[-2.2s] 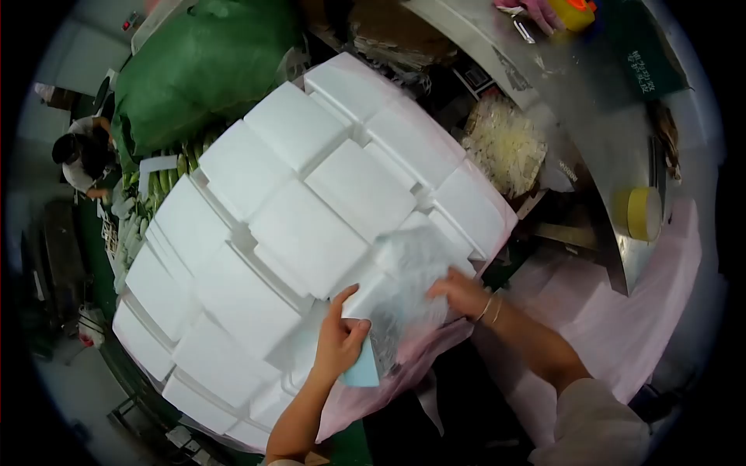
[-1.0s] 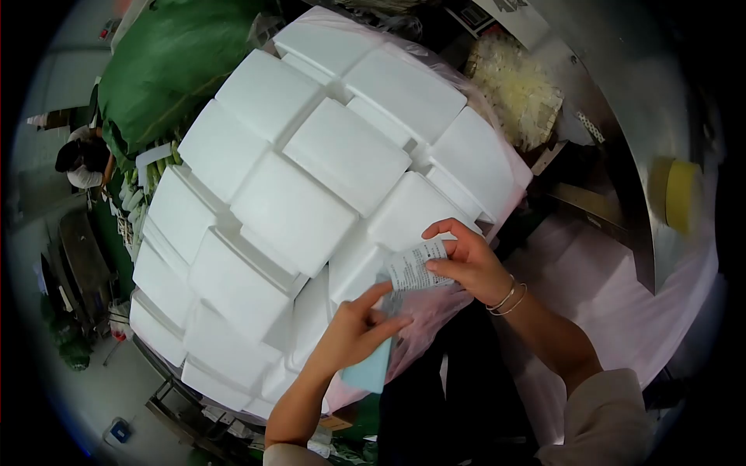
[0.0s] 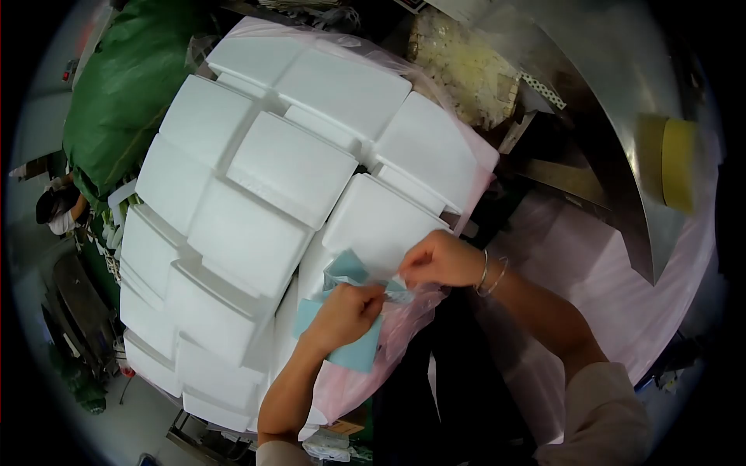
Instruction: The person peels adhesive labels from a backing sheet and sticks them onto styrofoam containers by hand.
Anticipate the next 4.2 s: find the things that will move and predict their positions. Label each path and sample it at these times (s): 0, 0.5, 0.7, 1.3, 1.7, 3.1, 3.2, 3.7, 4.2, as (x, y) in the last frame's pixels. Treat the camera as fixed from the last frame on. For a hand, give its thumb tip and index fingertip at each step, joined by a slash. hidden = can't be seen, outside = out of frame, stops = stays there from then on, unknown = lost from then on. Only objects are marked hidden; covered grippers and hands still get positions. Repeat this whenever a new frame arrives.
blue label backing sheet: (350, 326) (342, 318) (342, 316) (340, 313) (337, 315) (313, 304) (315, 305) (323, 308) (322, 309)
printed adhesive label: (400, 289) (439, 140) (429, 148) stops
printed adhesive label: hidden (349, 300) (348, 303) (358, 276) (347, 263) (349, 99) (356, 101) stops
left hand: (381, 301)/(380, 303) (327, 301)/(332, 304) (326, 303)/(332, 305) (352, 281)/(358, 281) (356, 286)/(358, 281) (304, 298)/(305, 289) (306, 299)/(307, 289) (316, 299)/(318, 290) (316, 304)/(318, 295)
right hand: (406, 273)/(403, 271) (448, 155)/(444, 140) (437, 186)/(429, 172) (370, 268)/(350, 241) (351, 267)/(342, 244) (366, 102)/(361, 98) (377, 84)/(372, 79) (366, 89)/(358, 91) (362, 68)/(357, 63)

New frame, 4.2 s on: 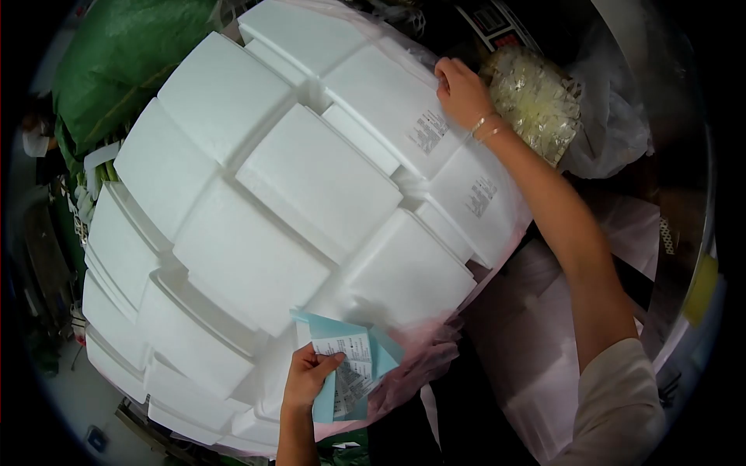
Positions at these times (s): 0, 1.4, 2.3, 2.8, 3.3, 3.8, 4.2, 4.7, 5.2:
blue label backing sheet: (347, 365) (320, 378) (298, 344) (305, 351) (287, 363) (277, 435) outside (424, 454) (339, 461)
printed adhesive label: (344, 348) (339, 309) (327, 32) (332, 43) stops
printed adhesive label: hidden hidden hidden hidden (289, 325) (281, 404) outside (448, 450) (509, 318)
left hand: (340, 359)/(342, 347) (331, 336)/(329, 340) (277, 331)/(278, 321) (290, 344)/(292, 333) (288, 356)/(295, 349) (285, 402)/(277, 405) outside/(339, 465) (428, 448)/(435, 437) (351, 453)/(342, 444)
right hand: (442, 91)/(438, 83) (328, 334)/(319, 307) (329, 40)/(328, 36) (308, 51)/(318, 25) (267, 303)/(257, 276) (270, 410)/(255, 392) outside (481, 436)/(467, 451) (532, 343)/(532, 336)

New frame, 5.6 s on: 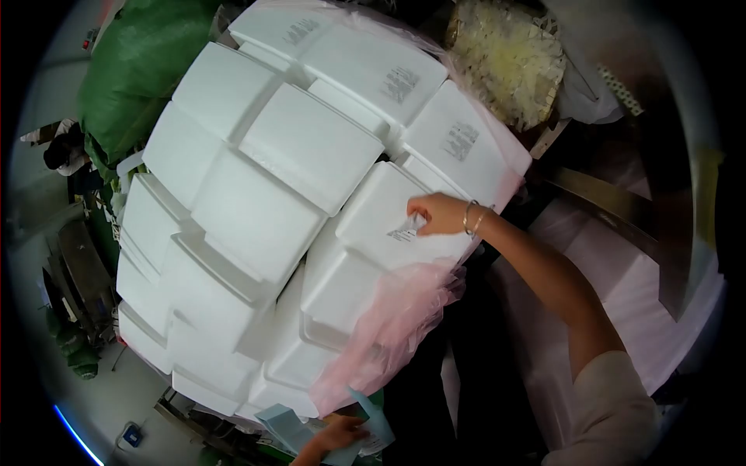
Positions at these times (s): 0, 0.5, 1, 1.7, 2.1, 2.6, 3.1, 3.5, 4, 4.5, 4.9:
blue label backing sheet: (350, 433) (346, 427) (348, 423) (373, 369) (394, 328) (403, 361) (414, 359) (367, 343) (384, 297) (362, 317) (364, 320)
printed adhesive label: hidden hidden hidden (411, 326) (431, 303) (446, 354) (455, 362) (514, 278) (463, 213) (427, 218) (405, 222)
white styrofoam container: (396, 219) (396, 219) (396, 219) (396, 219) (396, 219) (396, 219) (396, 219) (396, 219) (393, 231) (386, 254) (388, 257)
left hand: (368, 432)/(366, 426) (374, 423)/(373, 417) (375, 415)/(372, 413) (398, 339)/(392, 322) (411, 313)/(412, 308) (421, 350)/(421, 349) (423, 350)/(430, 344) (395, 307)/(388, 278) (436, 232)/(431, 211) (427, 272)/(429, 246) (427, 278)/(430, 253)
right hand: (415, 234)/(411, 216) (415, 207)/(415, 201) (398, 205)/(386, 206) (413, 343)/(396, 298) (465, 278)/(474, 246) (454, 334)/(440, 319) (457, 337)/(442, 337) (535, 275)/(538, 270) (469, 205)/(465, 194) (445, 246)/(432, 239) (424, 241)/(409, 231)

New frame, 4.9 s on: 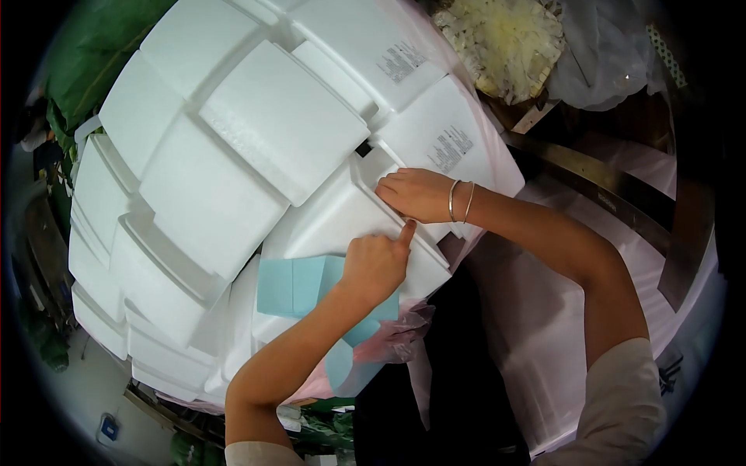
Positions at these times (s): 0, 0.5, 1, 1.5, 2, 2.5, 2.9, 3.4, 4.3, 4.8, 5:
blue label backing sheet: (332, 301) (336, 303) (328, 291) (295, 364) (330, 358) (332, 326) (319, 281) (343, 191) (274, 303) (283, 310) (278, 317)
printed adhesive label: (382, 186) (393, 195) (397, 188) (400, 183) stops
printed adhesive label: hidden hidden hidden (304, 371) (402, 364) (384, 300) (364, 263) (366, 142) (335, 302) (340, 315) (325, 318)
white styrofoam container: (359, 227) (358, 224) (366, 222) (354, 210) stops
left hand: (406, 253)/(410, 224) (398, 253)/(404, 223) (400, 236)/(406, 208) (300, 277)/(308, 253) (333, 355)/(296, 281) (369, 293)/(370, 261) (348, 260)/(350, 243) (323, 186)/(312, 181) (324, 269)/(341, 247) (336, 289)/(358, 262) (328, 285)/(349, 253)
right hand: (403, 210)/(386, 197) (407, 211)/(398, 202) (426, 234)/(421, 233) (366, 365)/(317, 324) (401, 349)/(380, 320) (396, 271)/(412, 241) (371, 234)/(380, 201) (410, 180)/(418, 175) (363, 247)/(343, 207) (379, 261)/(349, 213) (403, 250)/(369, 215)

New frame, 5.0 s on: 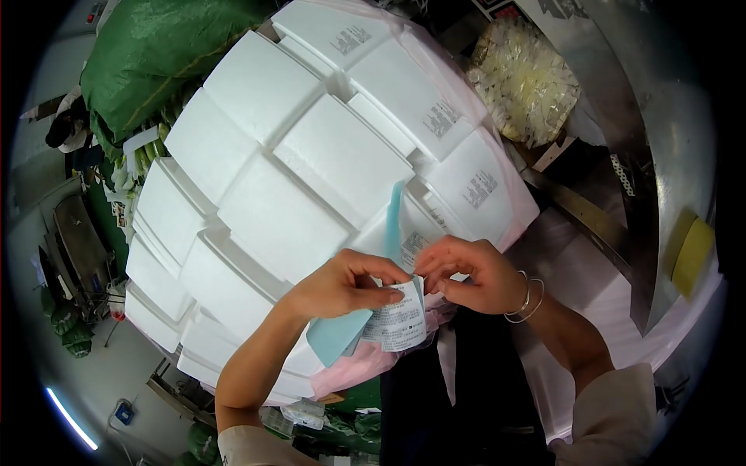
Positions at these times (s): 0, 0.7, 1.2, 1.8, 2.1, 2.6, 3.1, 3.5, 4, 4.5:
blue label backing sheet: (371, 317) (377, 304) (367, 297) (354, 242) (357, 249) (358, 248) (354, 241) (349, 288) (323, 357) (310, 375)
printed adhesive label: (399, 317) (389, 303) (468, 270) (379, 126) (378, 153) (361, 135) (361, 135) hidden hidden hidden
printed adhesive label: hidden hidden hidden hidden hidden hidden hidden (375, 278) (369, 340) (362, 367)
white styrofoam container: (342, 160) (342, 160) (342, 160) (316, 167) (316, 169) (314, 169) (312, 162) (345, 151) stops
left hand: (399, 300)/(410, 283) (387, 282)/(400, 272) (357, 293)/(359, 285) (375, 187)/(370, 163) (377, 195)/(371, 167) (377, 194)/(372, 170) (375, 185)/(370, 161) (356, 252)/(344, 232) (343, 340)/(336, 337) (335, 367)/(341, 352)
right hand: (438, 283)/(423, 265) (431, 272)/(414, 255) (483, 254)/(483, 247) (393, 108)/(384, 97) (382, 136)/(368, 134) (335, 115)/(316, 89) (337, 101)/(335, 97) (392, 254)/(385, 243) (350, 344)/(346, 330) (363, 352)/(350, 341)

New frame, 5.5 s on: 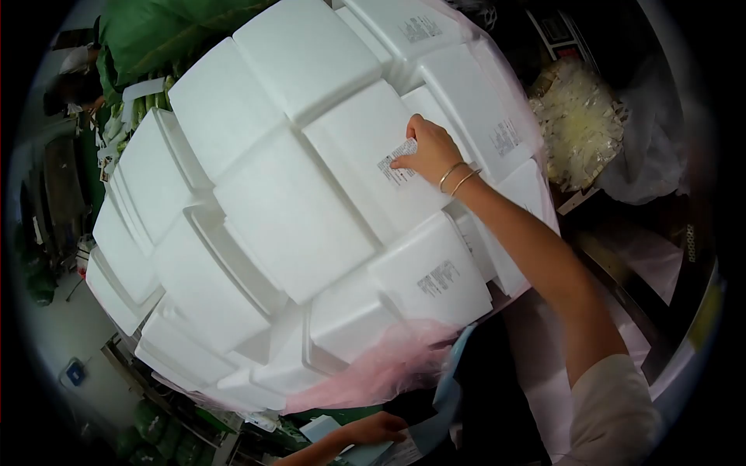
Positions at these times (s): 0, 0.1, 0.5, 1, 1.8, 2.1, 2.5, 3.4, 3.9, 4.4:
blue label backing sheet: (420, 431) (419, 429) (405, 419) (315, 458) (342, 320) (351, 246) (312, 221) (362, 102) (339, 202) (333, 289)
printed adhesive label: (399, 164) (400, 163) (392, 168) (396, 142) (396, 142) (396, 142) (396, 142) (396, 142) hidden hidden
printed adhesive label: hidden hidden hidden (351, 452) (392, 308) (402, 221) (366, 212) (450, 9) outside (255, 32)
white styrofoam container: (305, 56) (305, 56) (305, 56) (305, 56) (305, 56) (305, 56) (305, 56) (260, 42) (198, 91) (183, 134)
left hand: (404, 439)/(408, 435) (406, 436)/(410, 431) (389, 419)/(395, 409) (318, 454)/(318, 437) (366, 288)/(387, 275) (378, 208)/(398, 196) (339, 188)/(359, 172) (349, 38)/(330, 30) (320, 91)/(309, 63) (313, 172)/(303, 125)
right hand: (396, 170)/(408, 145) (397, 163)/(419, 124) (376, 172)/(407, 128) (351, 454)/(355, 429) (414, 263)/(408, 242) (425, 198)/(414, 168) (433, 174)/(395, 151) outside outside (266, 37)/(227, 19)

